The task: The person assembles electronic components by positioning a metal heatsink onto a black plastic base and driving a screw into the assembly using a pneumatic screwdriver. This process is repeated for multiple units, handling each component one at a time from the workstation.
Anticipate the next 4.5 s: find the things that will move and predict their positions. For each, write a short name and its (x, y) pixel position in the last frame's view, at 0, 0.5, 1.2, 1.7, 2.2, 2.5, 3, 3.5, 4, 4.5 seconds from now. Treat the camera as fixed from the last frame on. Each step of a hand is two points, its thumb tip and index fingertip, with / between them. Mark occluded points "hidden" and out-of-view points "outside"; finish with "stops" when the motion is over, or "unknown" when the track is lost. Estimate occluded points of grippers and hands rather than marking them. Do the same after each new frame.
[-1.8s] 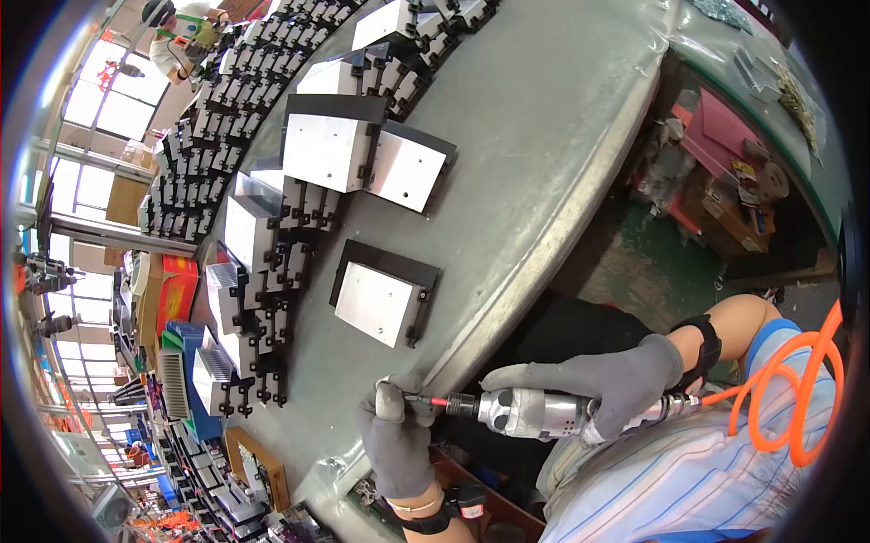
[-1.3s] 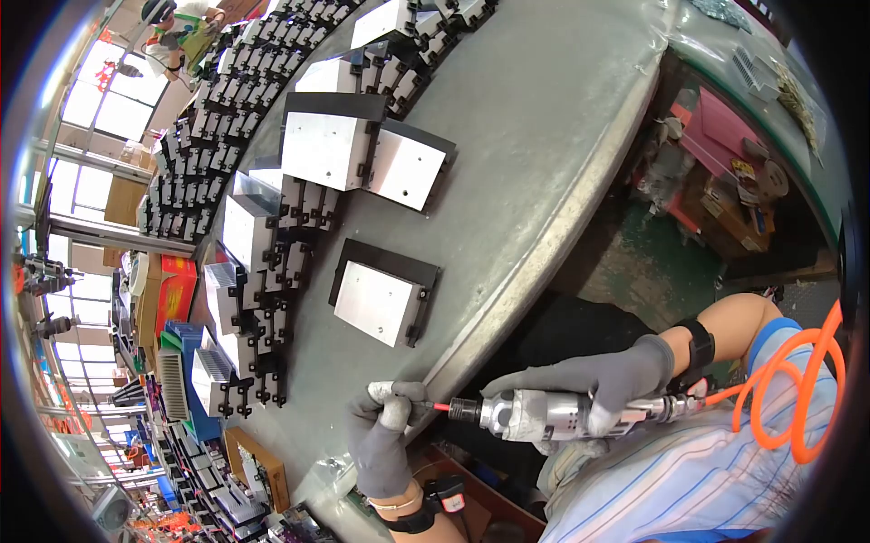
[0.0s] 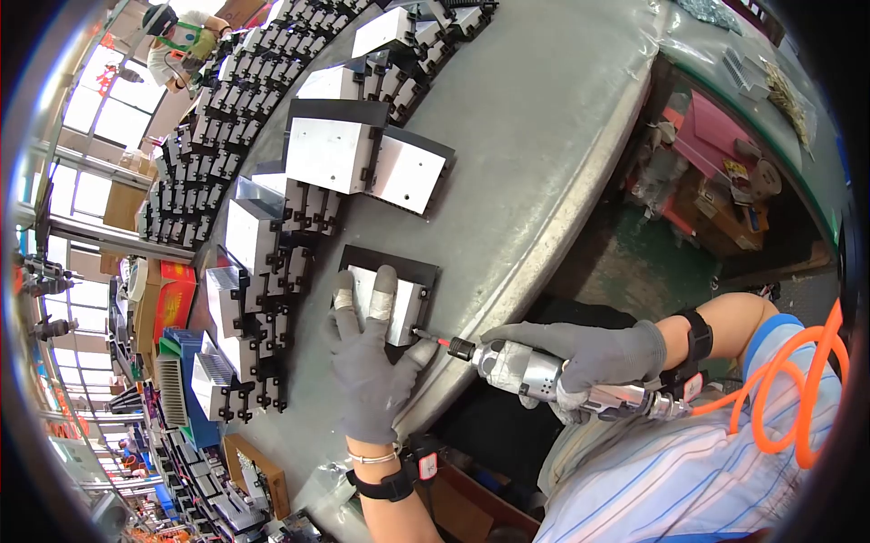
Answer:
silver pneumatic screwdriver: (530, 372) (550, 378) (499, 418) (508, 427) (502, 429) (514, 415) (557, 365) (543, 401) (525, 398) (522, 401)
heatsink on black base: (385, 299) (371, 301) (370, 300) (370, 300) (370, 300) (370, 300) (380, 360) (390, 378) stops
left hand: (428, 347)/(389, 274) (403, 344)/(345, 305) (276, 441)/(283, 443) (346, 423)/(358, 408) (363, 426)/(379, 417) (378, 424)/(381, 396) (384, 335)/(338, 323) (342, 343)/(322, 349) (342, 349)/(320, 332) (342, 349)/(327, 336)
right hand: (565, 399)/(486, 354) (578, 419)/(503, 342) (536, 444)/(458, 396) (557, 447)/(457, 402) (553, 450)/(451, 406) (581, 428)/(463, 410) (613, 393)/(505, 344) (579, 423)/(494, 384) (563, 424)/(481, 379) (558, 424)/(478, 389)

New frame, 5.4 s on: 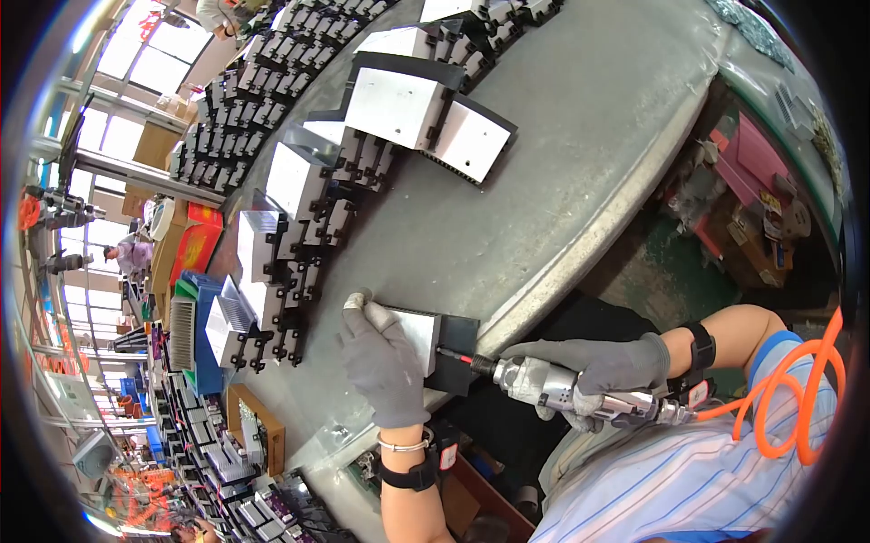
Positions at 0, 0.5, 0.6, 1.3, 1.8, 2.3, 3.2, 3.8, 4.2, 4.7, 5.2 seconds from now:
silver pneumatic screwdriver: (551, 386) (543, 361) (512, 349) (396, 375) (466, 401) (550, 355) (486, 426) (508, 419) (526, 423) (490, 443) (489, 430)
heatsink on black base: (419, 345) (414, 372) (278, 424) (241, 200) stops
heatsink on black base: (253, 444) (253, 444) (253, 444) (253, 444) (253, 444) (253, 444) (242, 328) (232, 274) stops
heatsink on black base: (228, 327) (228, 327) (228, 327) (251, 343) (275, 380) (291, 284) stops
heatsink on black base: hidden hidden hidden (294, 353) (328, 373) hidden hidden hidden hidden hidden hidden
left hand: (380, 305)/(362, 293) (405, 406)/(321, 367) (278, 434)/(216, 422) (252, 343)/(254, 323) (288, 427)/(318, 404) (362, 371)/(402, 360) (228, 345)/(214, 347) (255, 418)/(250, 414) (297, 373)/(298, 372) (317, 406)/(351, 392) (340, 406)/(367, 400)
right hand: (581, 417)/(505, 366) (579, 401)/(488, 313) (539, 388)/(454, 299) (408, 402)/(377, 358) (484, 427)/(426, 374) (587, 388)/(491, 302) (514, 463)/(446, 386) (547, 455)/(459, 394) (556, 463)/(450, 376) (545, 471)/(435, 412) (542, 457)/(434, 404)

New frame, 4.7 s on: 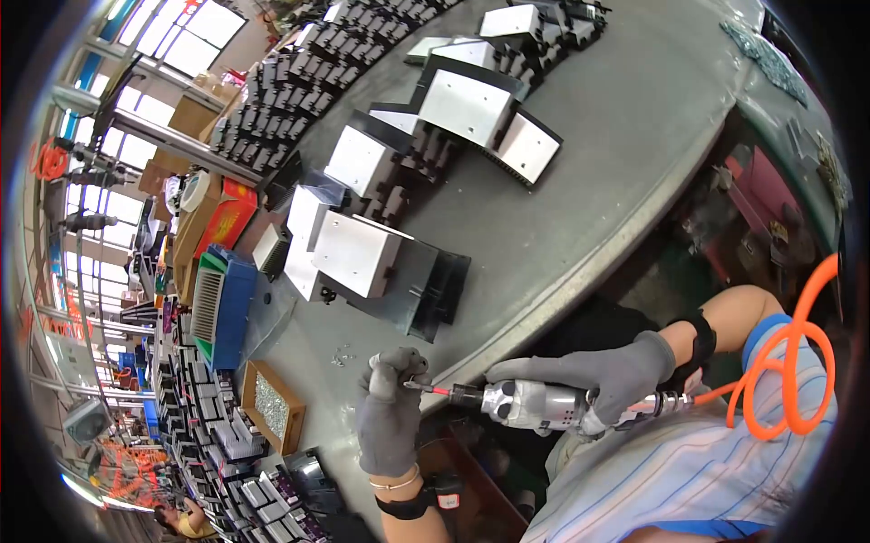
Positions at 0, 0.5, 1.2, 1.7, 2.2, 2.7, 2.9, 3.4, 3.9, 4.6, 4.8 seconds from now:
silver pneumatic screwdriver: (538, 405) (536, 395) (518, 334) (510, 336) (505, 333) (481, 383) (473, 380) (467, 393) (470, 393) (518, 347) (523, 329)
heatsink on black base: (357, 254) (357, 254) (362, 259) (363, 258) (361, 259) (259, 324) stops
left hand: (372, 370)/(404, 360) (400, 369)/(419, 368) (405, 308)/(368, 212) (399, 301)/(362, 215) (392, 297)/(368, 215) (257, 335)/(236, 309) (314, 352)/(306, 336) (341, 358)/(334, 350) (343, 364)/(369, 361) (393, 334)/(326, 294) (414, 297)/(356, 238)
right hand: (586, 430)/(488, 377) (583, 418)/(485, 372) (563, 373)/(477, 304) (545, 374)/(469, 304) (539, 369)/(467, 307) (524, 415)/(441, 357) (503, 409)/(434, 354) (503, 423)/(433, 378) (513, 419)/(432, 370) (558, 385)/(477, 321) (553, 364)/(484, 299)

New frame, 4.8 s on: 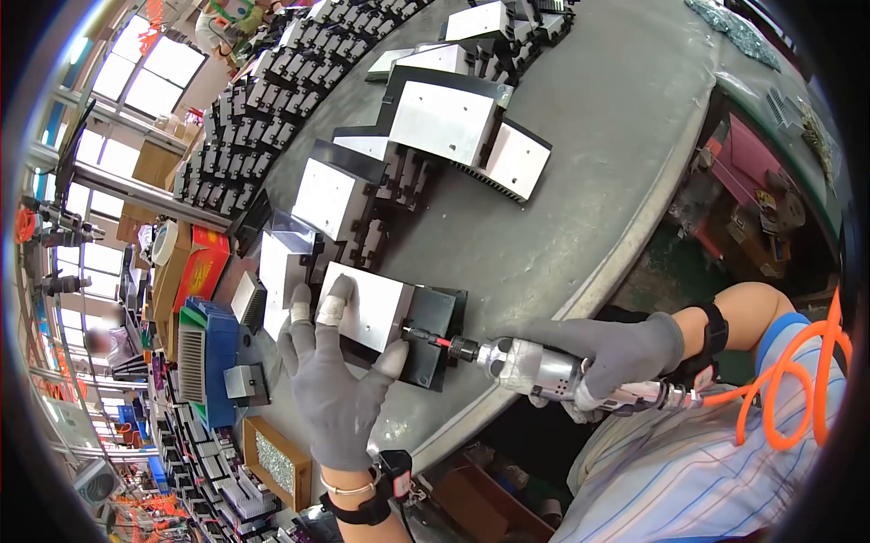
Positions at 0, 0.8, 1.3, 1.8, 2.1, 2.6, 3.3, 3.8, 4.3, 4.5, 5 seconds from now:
silver pneumatic screwdriver: (540, 371) (532, 365) (531, 402) (496, 416) (501, 434) (509, 439) (541, 412) (544, 398) (546, 402) (548, 405) (549, 413)
heatsink on black base: (367, 308) (368, 310) (247, 392) (243, 349) stops
heatsink on black base: hidden hidden (383, 362) (383, 362) (383, 362) (383, 362) (383, 362) (393, 365) (398, 370) (403, 375) (406, 385)
left hand: (411, 350)/(335, 291) (398, 341)/(346, 282) (260, 403)/(218, 380) (338, 404)/(328, 398) (336, 411)/(321, 403) (364, 429)/(387, 418) (413, 412)/(367, 387) (425, 387)/(349, 342) (426, 397)/(353, 347) (434, 401)/(360, 347) (432, 409)/(361, 356)
right hand: (580, 405)/(490, 341) (579, 396)/(486, 340) (575, 444)/(485, 369) (534, 449)/(455, 396) (545, 458)/(455, 422) (556, 460)/(461, 424) (580, 438)/(496, 397) (576, 426)/(502, 383) (580, 432)/(504, 387) (582, 426)/(505, 388) (579, 436)/(507, 394)

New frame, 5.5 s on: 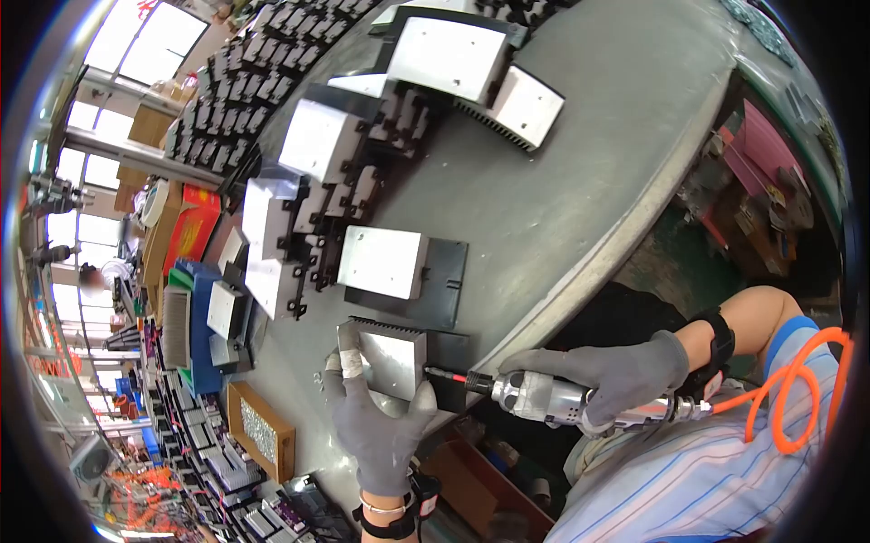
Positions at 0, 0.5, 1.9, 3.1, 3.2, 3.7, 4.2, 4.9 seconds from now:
silver pneumatic screwdriver: (551, 398) (518, 424) (544, 385) (562, 365) (563, 366) (567, 361) (588, 353) (586, 359)
heatsink on black base: (393, 361) (313, 470) stops
left hand: (421, 389)/(343, 336) (320, 451)/(292, 429) (391, 369)/(370, 332) (404, 346)/(378, 313) (406, 349)/(376, 310) (415, 342)/(401, 305) (443, 335)/(449, 320) (427, 322)/(450, 338)
right hand: (580, 427)/(500, 379) (565, 445)/(475, 412) (590, 412)/(491, 356) (613, 395)/(504, 359) (617, 393)/(506, 363) (632, 379)/(516, 365) (642, 379)/(542, 365) (637, 383)/(530, 345)

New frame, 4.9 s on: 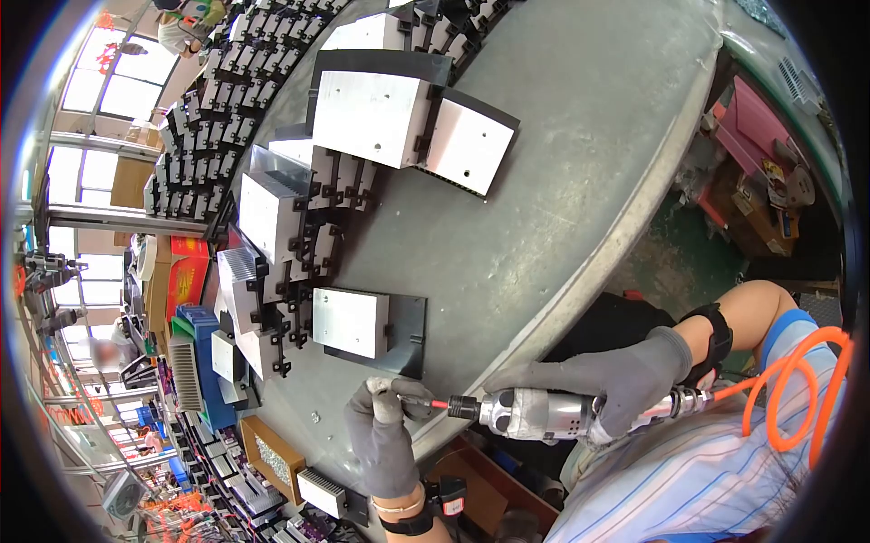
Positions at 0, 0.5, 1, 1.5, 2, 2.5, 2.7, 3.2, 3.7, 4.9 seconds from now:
silver pneumatic screwdriver: (541, 414) (548, 415) (567, 388) (555, 387) (552, 388) (516, 435) (517, 434) (525, 425) (511, 440) (534, 381)
heatsink on black base: (357, 324) (357, 324) (397, 343) (398, 344) (396, 339) (304, 506) (306, 475) (299, 475) stops
left hand: (381, 394)/(416, 391) (422, 406)/(414, 379) (431, 364)/(369, 323) (439, 363)/(369, 325) (429, 370)/(375, 330) (325, 517)/(290, 502) (299, 491)/(282, 478) (325, 435)/(317, 437) (365, 432)/(388, 419) (381, 383)/(404, 369)
right hand: (592, 438)/(488, 398) (598, 444)/(493, 400) (601, 423)/(515, 361) (579, 420)/(505, 358) (584, 426)/(509, 363) (549, 469)/(475, 408) (552, 467)/(478, 409) (566, 453)/(480, 410) (555, 465)/(454, 425) (602, 408)/(476, 376)

